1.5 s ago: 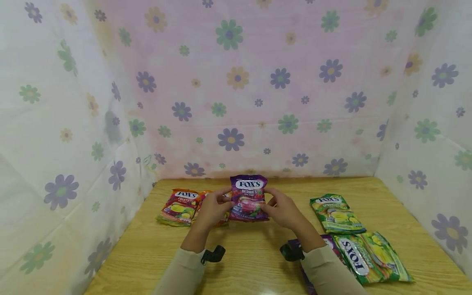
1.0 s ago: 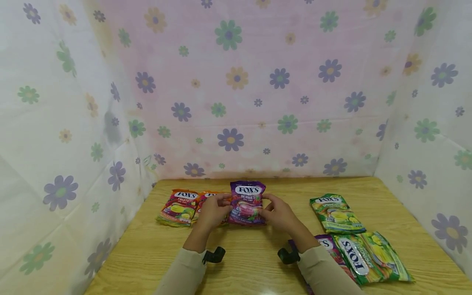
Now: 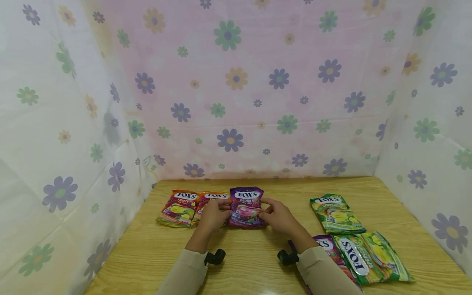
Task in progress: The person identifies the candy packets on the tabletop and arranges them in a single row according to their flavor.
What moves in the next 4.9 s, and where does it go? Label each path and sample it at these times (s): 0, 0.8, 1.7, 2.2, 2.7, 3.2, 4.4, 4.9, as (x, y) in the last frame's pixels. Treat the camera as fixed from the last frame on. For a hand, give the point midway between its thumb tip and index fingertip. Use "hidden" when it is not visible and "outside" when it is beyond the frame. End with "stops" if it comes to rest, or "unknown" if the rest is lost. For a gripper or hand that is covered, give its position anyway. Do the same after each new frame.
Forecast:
purple Fox's berries candy packet: (246, 207) (246, 209) (239, 206) stops
left hand: (228, 207) (226, 210) (221, 208) (219, 209) (217, 209) (217, 209) (217, 207) (228, 206)
right hand: (254, 207) (253, 210) (245, 215) (244, 216) (243, 217) (243, 216) (244, 212) (248, 206)

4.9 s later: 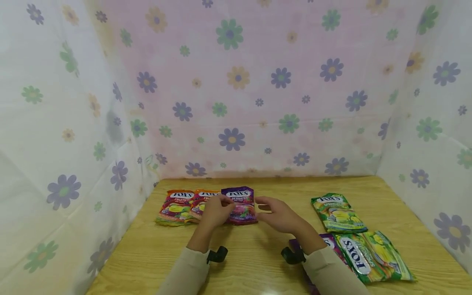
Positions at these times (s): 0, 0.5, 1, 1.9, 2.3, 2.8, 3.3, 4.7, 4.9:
purple Fox's berries candy packet: (324, 256) (324, 256) (324, 256) (324, 256) (322, 271) (317, 272) (314, 269) (304, 243) (302, 237)
left hand: (230, 205) (252, 222) (275, 241) (293, 259) (291, 257) (284, 252) (283, 256) (278, 232) (275, 225)
right hand: (249, 205) (270, 211) (299, 223) (333, 241) (330, 245) (322, 248) (321, 251) (313, 228) (312, 222)

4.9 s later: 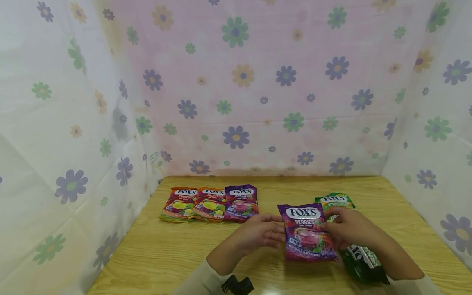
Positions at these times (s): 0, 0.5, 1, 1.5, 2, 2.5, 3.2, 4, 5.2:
purple Fox's berries candy packet: (307, 233) (298, 214) (288, 196) (282, 192) (278, 191) (275, 196) (273, 204) (272, 205) (269, 205)
left hand: (278, 224) (269, 204) (261, 187) (259, 187) (256, 187) (256, 191) (255, 197) (253, 198) (250, 199)
right hand: (315, 221) (306, 204) (299, 188) (291, 184) (287, 186) (283, 192) (282, 199) (281, 203) (278, 204)

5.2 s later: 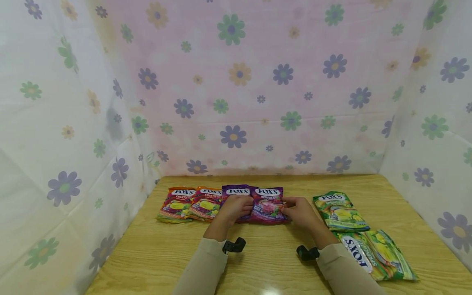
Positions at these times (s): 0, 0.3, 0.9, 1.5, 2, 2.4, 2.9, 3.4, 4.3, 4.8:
left hand: (248, 198) (247, 199) (249, 199) (263, 194) (278, 191) (294, 190) (305, 201) (308, 206) (307, 204) (305, 202)
right hand: (276, 203) (277, 204) (278, 204) (290, 202) (308, 197) (323, 190) (342, 190) (347, 198) (344, 201) (342, 199)

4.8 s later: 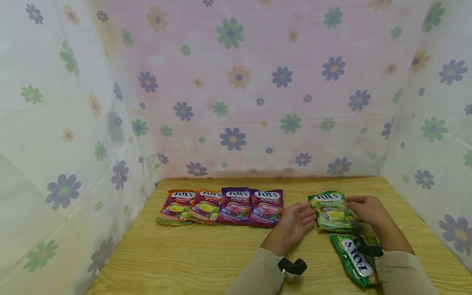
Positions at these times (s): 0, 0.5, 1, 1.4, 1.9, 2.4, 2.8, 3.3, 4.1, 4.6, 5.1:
green Fox's spring tea candy packet: (334, 212) (327, 208) (316, 204) (306, 205) stops
green Fox's spring tea candy packet: (360, 259) (360, 259) (360, 259) (360, 259) (360, 259) (360, 259) (360, 259) (360, 259) (360, 259) (360, 259) (380, 251)
left hand: (305, 204) (299, 199) (289, 195) (282, 196) (282, 198) (282, 199) (283, 199) (282, 199) (288, 195) (329, 216) (368, 261)
right hand: (342, 201) (334, 197) (323, 194) (315, 197) (312, 201) (313, 203) (313, 204) (312, 203) (337, 199) (388, 233) (389, 235)

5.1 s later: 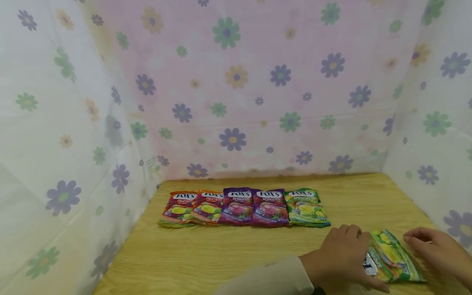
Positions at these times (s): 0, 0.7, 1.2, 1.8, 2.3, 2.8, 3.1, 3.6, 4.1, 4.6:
green Fox's spring tea candy packet: (383, 256) (381, 255) (378, 255) (376, 258) (370, 246) (362, 229) (356, 217) (346, 204) stops
left hand: (372, 259) (357, 249) (336, 238) (344, 258) (348, 248) (338, 224) (333, 213) (324, 202) (325, 203) (320, 207)
right hand: (393, 233) (377, 225) (387, 241) (383, 249) (381, 234) (370, 217) (364, 208) (353, 198) stops

